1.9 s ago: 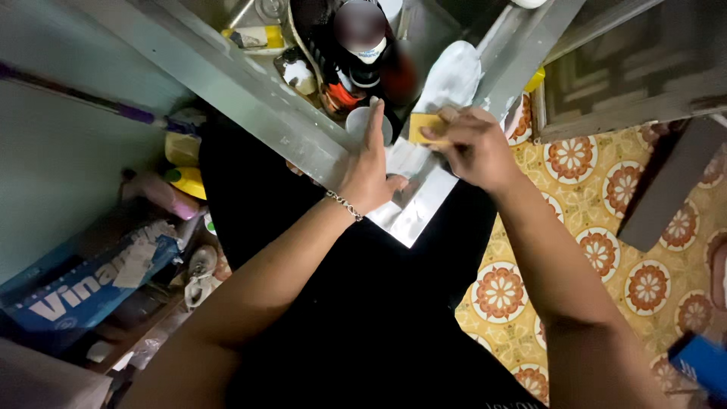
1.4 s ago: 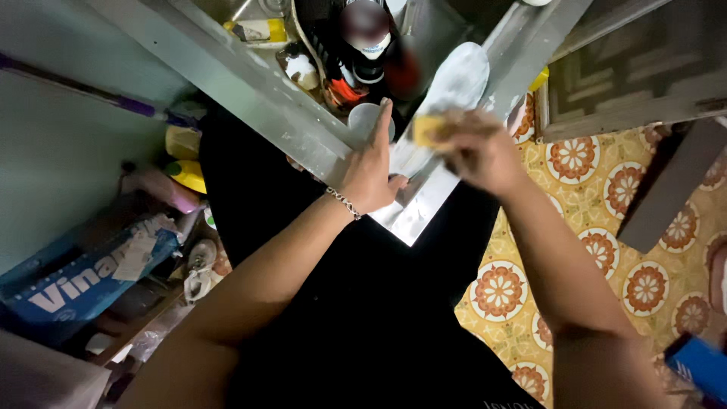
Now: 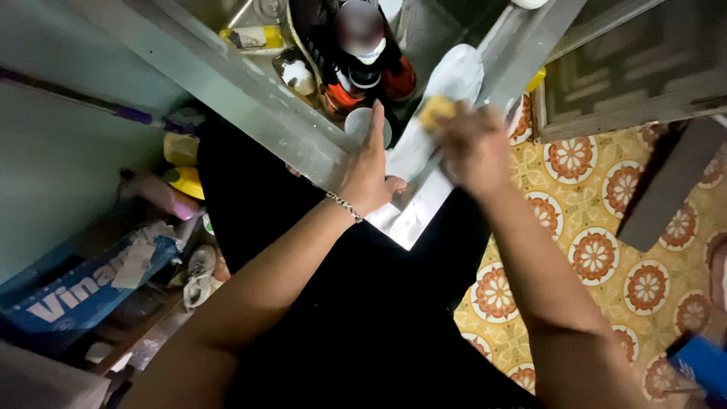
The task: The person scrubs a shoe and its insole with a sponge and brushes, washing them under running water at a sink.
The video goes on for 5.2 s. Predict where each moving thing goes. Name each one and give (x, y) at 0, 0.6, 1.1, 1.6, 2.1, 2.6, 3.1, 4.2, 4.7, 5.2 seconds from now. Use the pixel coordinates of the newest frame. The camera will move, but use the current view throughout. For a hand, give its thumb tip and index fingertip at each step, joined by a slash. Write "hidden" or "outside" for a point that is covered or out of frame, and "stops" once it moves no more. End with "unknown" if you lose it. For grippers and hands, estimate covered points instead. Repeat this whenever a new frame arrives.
pale grey shoe insole: (429, 119) (427, 118) (431, 115) (430, 119) (417, 135) stops
yellow scrub brush: (436, 114) (438, 100) (457, 71) (463, 67) (426, 113) (418, 108) (407, 113) (416, 116) (419, 117) (424, 105)
left hand: (401, 185)/(378, 102) (399, 187)/(419, 146) (398, 184)/(415, 167) (401, 186)/(415, 166) (414, 172)/(401, 168) (412, 180)/(425, 150) (413, 183)/(420, 158) (414, 178)/(427, 151) stops
right hand: (442, 128)/(439, 127) (440, 120)/(435, 123) (457, 89)/(459, 86) (465, 89)/(467, 83) (422, 127)/(426, 122) (423, 126)/(419, 124) (409, 130)/(413, 126) (413, 133)/(420, 134) (424, 132)/(421, 134) (419, 128)/(425, 120)

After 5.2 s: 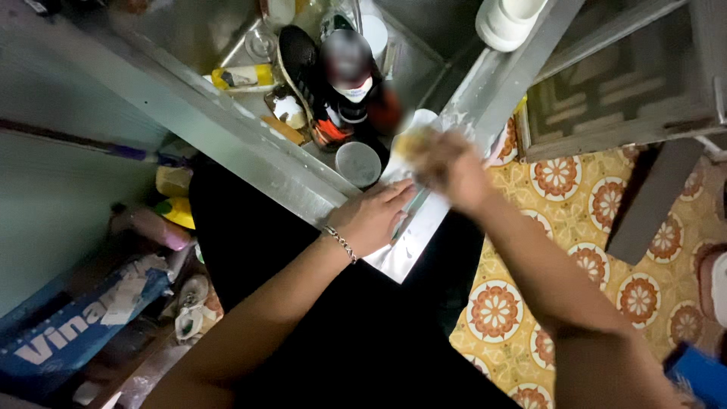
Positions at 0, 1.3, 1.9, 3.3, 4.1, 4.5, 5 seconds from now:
pale grey shoe insole: (400, 172) (404, 167) (398, 175) (409, 166) (360, 90) (354, 89) (355, 74)
yellow scrub brush: (410, 145) (430, 123) (396, 147) (445, 74) (424, 63) stops
left hand: (400, 215)/(416, 189) (402, 219)/(415, 192) (402, 217)/(414, 193) (406, 166)/(396, 153) (355, 100)/(347, 89) (348, 84)/(341, 77) (346, 65)/(340, 65)
right hand: (407, 167)/(412, 160) (433, 144)/(435, 149) (400, 167)/(402, 167) (448, 78)/(452, 63) (384, 60)/(378, 61) (375, 55)/(369, 54) (350, 64)/(351, 60)

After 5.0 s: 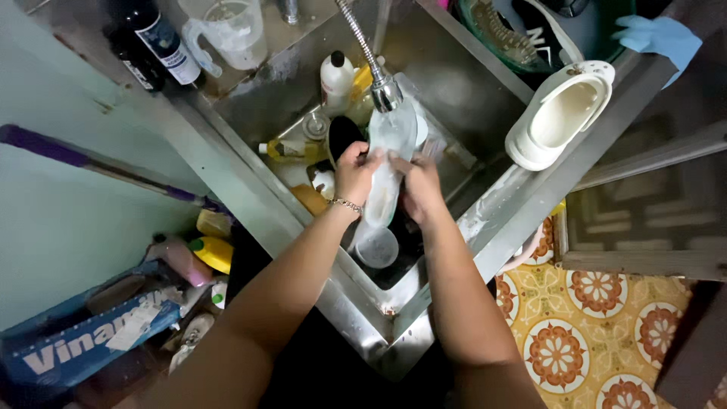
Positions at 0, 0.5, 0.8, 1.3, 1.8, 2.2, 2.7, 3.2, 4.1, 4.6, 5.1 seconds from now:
pale grey shoe insole: (387, 161) (403, 151) (399, 149) (404, 145) (405, 159) (401, 142) (368, 55) (387, 133) (404, 156) (438, 145) (439, 149)
black and grey New Balance sneaker: (361, 130) (361, 130) (361, 130) (361, 130) (361, 130) (361, 130) (361, 130) (361, 130) (361, 130) (364, 126) (378, 137)
left hand: (381, 151)/(376, 150) (383, 68)/(392, 75) (380, 64)/(374, 65) (352, 73)/(369, 78) (410, 109)/(409, 111) (368, 82)/(384, 101) (369, 83)/(362, 67) (370, 80)/(369, 59) (387, 114)/(389, 124) (384, 110)/(385, 118) (375, 134)/(377, 136)
right hand: (383, 154)/(385, 150) (395, 141)/(397, 149) (396, 144)/(396, 143) (422, 130)/(411, 131) (416, 142)/(409, 151) (403, 142)/(398, 148) (374, 74)/(382, 83) (402, 137)/(399, 142) (401, 140)/(411, 135) (402, 124)/(455, 139) (421, 132)/(436, 143)

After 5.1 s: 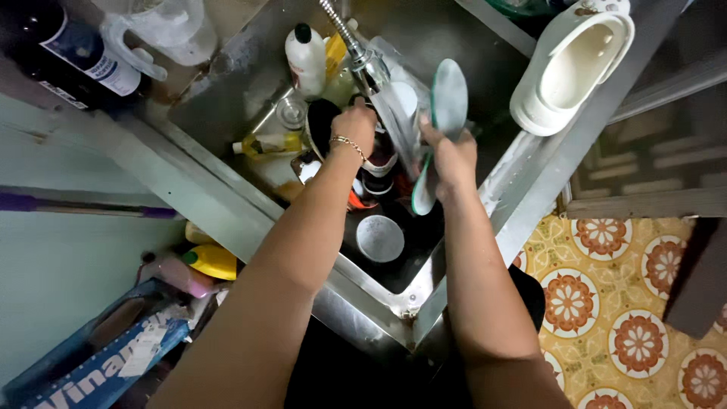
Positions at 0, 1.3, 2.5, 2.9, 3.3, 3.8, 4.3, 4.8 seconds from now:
pale grey shoe insole: (441, 134) (414, 213) hidden hidden hidden hidden hidden hidden
black and grey New Balance sneaker: (376, 150) (365, 158) (373, 140) (378, 149) (380, 150) (392, 147) (389, 147) (407, 147)
left hand: (364, 122)/(366, 124) (375, 116)/(375, 124) (376, 116)/(376, 123) (372, 121)/(374, 129) (383, 121)/(385, 127) (384, 120)/(385, 124) (374, 112)/(372, 114) (377, 129)/(373, 134)
right hand: (419, 118)/(435, 126) (371, 175)/(378, 186) (386, 154)/(390, 158) (381, 169)/(391, 161) (389, 161)/(393, 155) (405, 136)/(412, 128) (410, 116)/(391, 135) (425, 94)/(406, 114)

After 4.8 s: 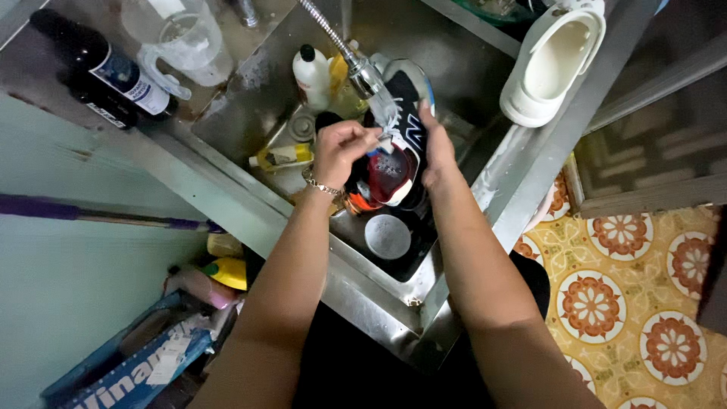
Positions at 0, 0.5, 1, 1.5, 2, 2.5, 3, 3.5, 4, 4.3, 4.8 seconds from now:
black and grey New Balance sneaker: (398, 142) (386, 163) (398, 119) (401, 97) (405, 86) (410, 87) (417, 90) (414, 85) (446, 106) (427, 150) (500, 44)
left hand: (375, 132)/(371, 137) (377, 107)/(382, 106) (362, 115)/(363, 112) (411, 147)/(389, 138) (410, 97)/(405, 98) (410, 83)/(401, 90) (431, 102)/(411, 102) (419, 84)/(406, 102) (428, 136)/(435, 110) (416, 153)/(423, 126) (401, 129)/(398, 128)
right hand: (415, 98)/(403, 120) (402, 122)/(398, 148) (420, 89)/(419, 111) (423, 70)/(413, 85) (421, 76)/(434, 67) (429, 74)/(443, 65) (439, 77)/(443, 80) (428, 71)/(447, 69) (448, 153)/(492, 99) (500, 160)/(438, 158) (519, 93)/(534, 74)

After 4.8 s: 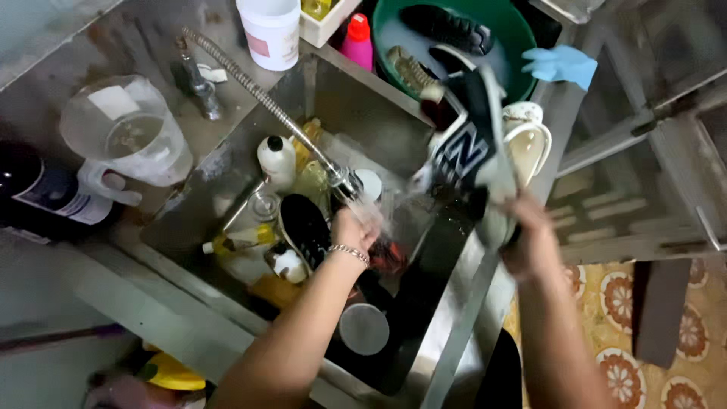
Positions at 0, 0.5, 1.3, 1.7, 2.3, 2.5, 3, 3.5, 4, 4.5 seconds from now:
yellow scrub brush: hidden hidden (419, 201) (419, 201) (419, 201) (419, 201) (419, 201) (419, 201) (406, 200) (400, 202)
black and grey New Balance sneaker: (471, 153) (450, 5) (447, 47) hidden hidden hidden hidden hidden hidden hidden
black sneaker with orange heel: (308, 233) (308, 233) (308, 233) (308, 233) (308, 233) (312, 239) (313, 237) (324, 238) (311, 220) (303, 209)
left hand: (372, 210)/(368, 208) (376, 214)/(382, 206) (351, 202)/(356, 205) (313, 158)/(306, 151) (281, 171)/(270, 149) (291, 183)/(279, 157) (297, 230)/(285, 243) (314, 228)/(300, 216) (309, 258)/(290, 204) (309, 258)/(274, 213)
right hand: (492, 197)/(498, 173) (437, 34)/outside (361, 220)/(353, 209) (374, 190)/(365, 182) (331, 244)/(337, 241) (321, 283)/(336, 274) (323, 233)/(322, 243) (366, 222)/(366, 223) (404, 200)/(411, 197) (403, 213)/(408, 208)

